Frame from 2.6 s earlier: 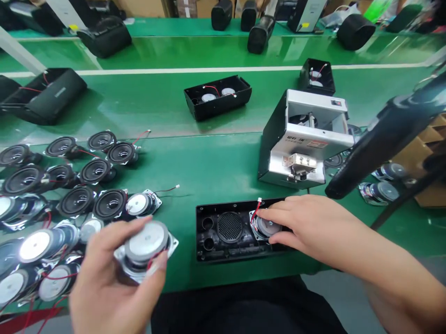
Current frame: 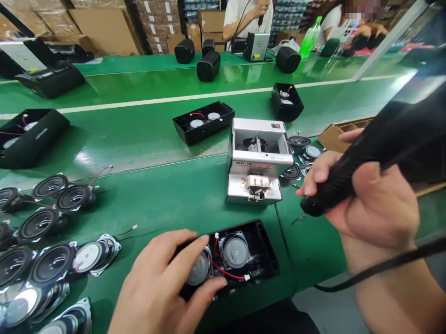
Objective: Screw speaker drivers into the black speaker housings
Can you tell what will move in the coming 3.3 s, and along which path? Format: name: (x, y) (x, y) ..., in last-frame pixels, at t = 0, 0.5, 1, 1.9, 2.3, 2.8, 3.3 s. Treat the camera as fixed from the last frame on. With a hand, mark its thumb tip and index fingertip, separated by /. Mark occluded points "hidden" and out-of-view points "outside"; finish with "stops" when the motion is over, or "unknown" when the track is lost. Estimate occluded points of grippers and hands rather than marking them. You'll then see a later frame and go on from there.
black electric screwdriver: (380, 144) (329, 130) (314, 160) (295, 202) (287, 203) (299, 206) (349, 130)
left hand: (212, 271)/(208, 242) (228, 262)/(234, 240) (228, 266)/(234, 245) (226, 262)/(234, 249) (227, 263)/(234, 248) (229, 262)/(234, 246) (225, 261)/(234, 241)

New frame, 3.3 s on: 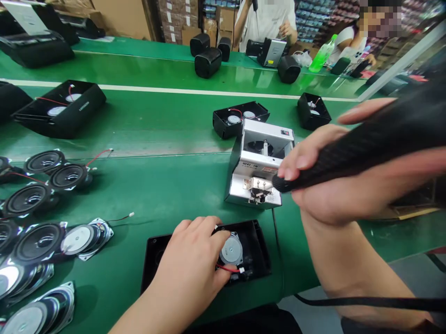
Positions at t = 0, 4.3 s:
black electric screwdriver: (369, 144) (419, 169)
black speaker housing: (217, 254) (213, 263)
left hand: (219, 259)/(229, 240) (201, 256)/(217, 248)

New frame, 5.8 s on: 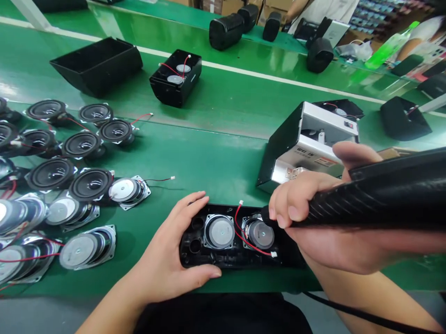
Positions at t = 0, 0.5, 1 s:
black electric screwdriver: (373, 199) (330, 194) hidden
right hand: (430, 191)/(349, 147) (409, 189)/(312, 152) unknown

